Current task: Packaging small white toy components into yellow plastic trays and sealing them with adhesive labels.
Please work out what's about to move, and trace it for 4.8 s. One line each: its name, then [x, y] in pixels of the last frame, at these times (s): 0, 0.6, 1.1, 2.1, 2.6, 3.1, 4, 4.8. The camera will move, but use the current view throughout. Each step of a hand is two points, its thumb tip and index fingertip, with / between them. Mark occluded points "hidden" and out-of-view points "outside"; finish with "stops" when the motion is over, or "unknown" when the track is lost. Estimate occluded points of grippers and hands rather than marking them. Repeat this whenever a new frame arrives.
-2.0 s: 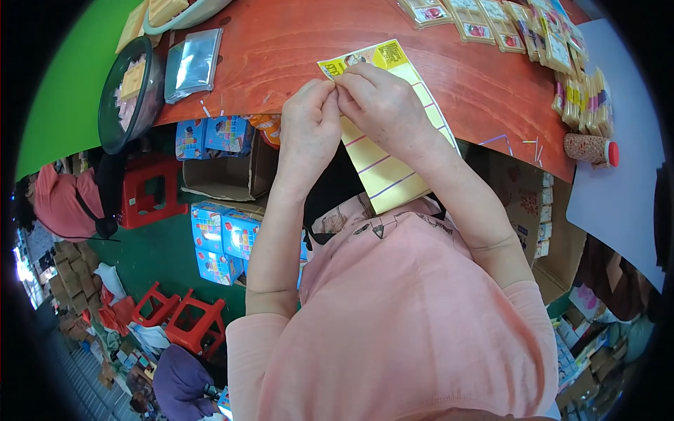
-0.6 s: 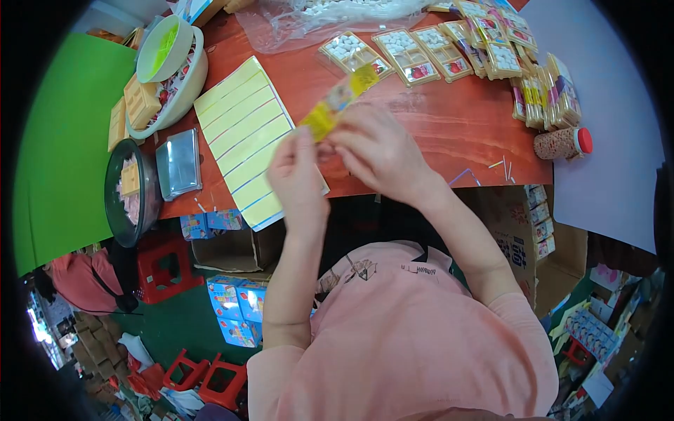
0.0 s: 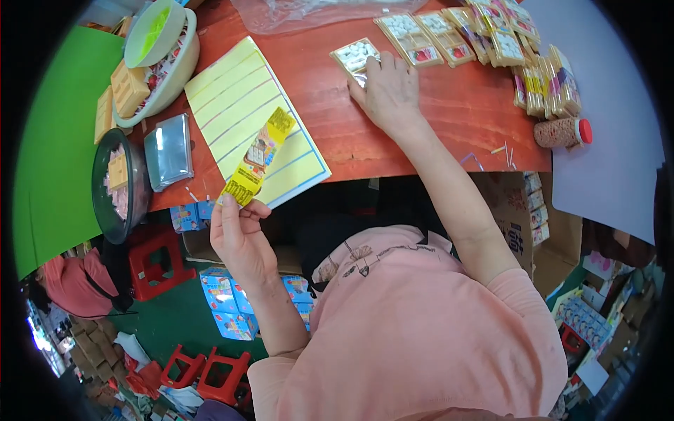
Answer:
yellow adhesive label strip: [260, 156] [345, 149] [377, 129] [391, 142] [381, 168] [382, 189] [355, 222] [288, 286]
yellow tray of white pieces: [362, 65] [387, 123] [401, 137] [383, 142] [373, 167] [370, 174] [361, 214] [285, 293]
left hand: [224, 196]/[237, 190] [292, 175]/[298, 166] [323, 148]/[332, 143] [365, 165]/[362, 164] [374, 185]/[359, 176] [374, 206]/[348, 200] [336, 238]/[330, 218] [273, 326]/[274, 329]
right hand: [351, 81]/[374, 67] [384, 123]/[393, 109] [425, 109]/[418, 87] [416, 137]/[401, 127] [407, 153]/[398, 140] [405, 170]/[389, 165] [378, 207]/[362, 195] [291, 256]/[275, 249]

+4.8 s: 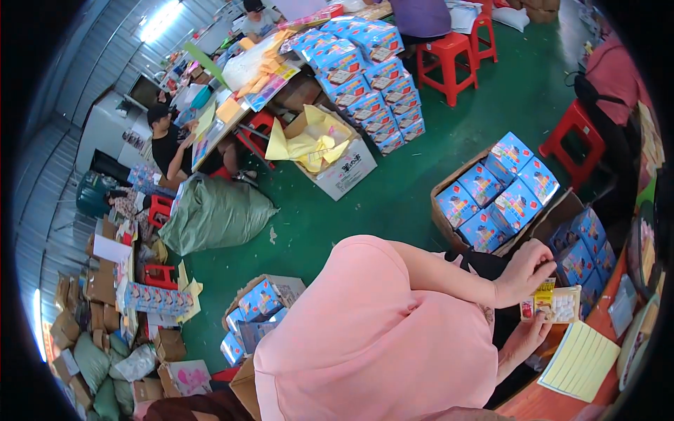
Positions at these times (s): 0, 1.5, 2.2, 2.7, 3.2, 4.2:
yellow adhesive label strip: [543, 299] [523, 398] outside outside outside outside
yellow tray of white pieces: [551, 304] [535, 405] outside outside outside outside
left hand: [553, 272]/[548, 264] [531, 391]/[540, 388] outside [491, 419]/outside outside outside
right hand: [544, 317]/[551, 306] [517, 394]/[522, 411] outside outside outside outside

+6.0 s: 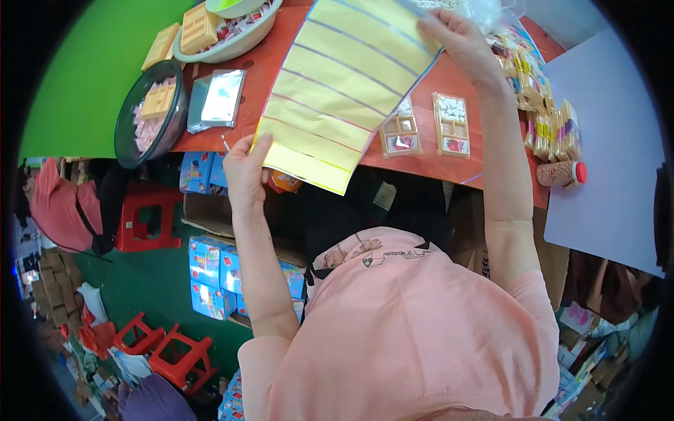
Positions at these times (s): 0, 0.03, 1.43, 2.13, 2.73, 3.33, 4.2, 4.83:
pale yellow label backing sheet: [339, 84] [339, 87] [481, 196] [461, 233] [451, 201] [418, 199] hidden hidden
left hand: [271, 135]/[272, 134] [268, 134]/[269, 135] [361, 192]/[359, 185] [377, 210]/[375, 209] [361, 216]/[359, 217] [352, 211]/[349, 211] [291, 78]/[290, 80] [323, 54]/[323, 56]
right hand: [421, 17]/[410, 15] [421, 25]/[412, 24] [580, 212]/[584, 205] [463, 245]/[462, 241] [448, 212]/[449, 206] [398, 217]/[395, 213] [447, 202]/[439, 198] [382, 58]/[384, 60]

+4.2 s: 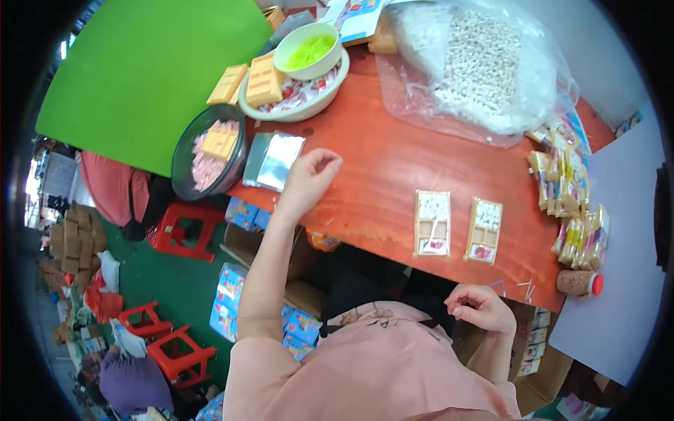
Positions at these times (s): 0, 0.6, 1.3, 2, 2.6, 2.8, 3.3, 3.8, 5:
multicolored label sheet: hidden hidden [579, 127] [556, 112] [560, 108] [565, 109] [584, 121] [612, 127] [342, 188]
left hand: [341, 163]/[340, 162] [377, 134]/[377, 135] [366, 134]/[366, 135] [353, 140]/[352, 141] [352, 140]/[351, 143] [356, 139]/[355, 141] [357, 139]/[357, 142] [357, 130]/[357, 132] [282, 237]/[293, 207]
right hand: [456, 309]/[450, 304] [429, 157]/[431, 157] [590, 149]/[587, 152] [540, 90]/[541, 86] [552, 104]/[552, 107] [553, 105]/[554, 106] [573, 97]/[576, 99] unknown

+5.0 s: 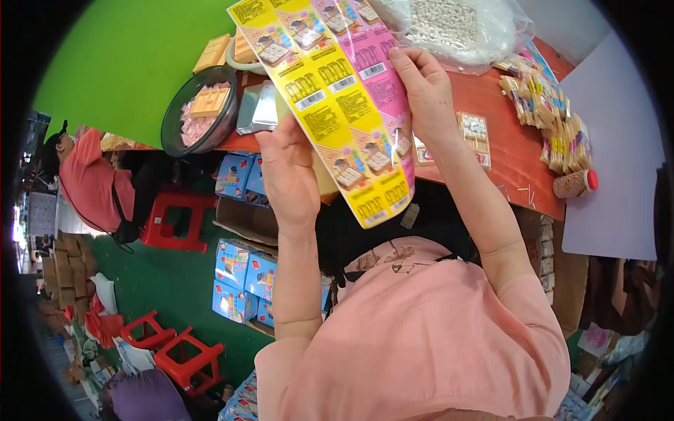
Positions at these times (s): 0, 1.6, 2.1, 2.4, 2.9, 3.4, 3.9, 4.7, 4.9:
yellow tray of white pieces: [423, 149] [423, 149] [423, 149] [423, 149] [423, 149] [423, 149] [456, 128] [477, 135] [477, 135]
yellow tray of white pieces: [475, 140] [475, 140] [475, 140] [475, 140] [475, 140] [475, 140] [501, 146] [506, 150] [506, 150]
multicolored label sheet: [337, 95] [399, 125] [415, 108] [430, 160] [397, 187] [347, 219] [272, 209] [392, 133] [376, 133]
yellow adhesive label strip: [311, 114] [282, 130] [301, 131] [347, 157] [299, 202] [258, 244] [225, 274] [380, 182] [379, 172]
left hand: [289, 127]/[296, 105] [292, 130]/[260, 88] [303, 137]/[302, 127] [359, 141]/[353, 131] [282, 151]/[287, 143] [226, 214]/[229, 209] [166, 241]/[173, 225] [341, 174]/[348, 171] [343, 178]/[349, 175]
right hand: [392, 54]/[386, 56] [496, 120]/[489, 85] [533, 115]/[535, 103] [426, 150]/[434, 125] [473, 152]/[475, 144] [433, 158]/[426, 156] [445, 135]/[462, 113] [402, 159]/[404, 136] [381, 154]/[379, 130]

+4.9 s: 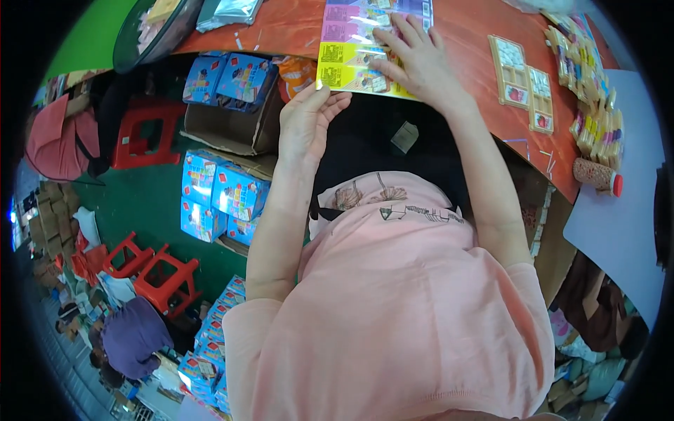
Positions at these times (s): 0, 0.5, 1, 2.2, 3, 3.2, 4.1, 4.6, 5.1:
yellow tray of white pieces: [511, 72] [511, 72] [511, 72] [511, 72] [485, 72] [456, 81] [471, 84] [471, 84] [463, 101]
multicolored label sheet: [374, 32] [363, 29] [361, 28] outside outside stops
yellow adhesive label strip: [371, 81] [377, 65] [375, 65] [569, 99] [414, 46] [415, 54] [470, 86] [470, 85] [457, 104]
left hand: [321, 84]/[330, 80] [326, 81]/[337, 80] [332, 78]/[337, 75] [372, 24]/[364, 3] [369, 34]/[372, 41] [376, 45]/[370, 42] [443, 72]/[440, 80] [442, 69]/[439, 77] [429, 98]/[421, 96]
right hand: [376, 59]/[378, 30] [343, 73]/[342, 66] [335, 76]/[338, 71] [593, 125]/[594, 115] [475, 52]/[482, 39] [460, 64]/[465, 49] [505, 96]/[514, 83] [504, 95]/[505, 86] [487, 114]/[480, 98]

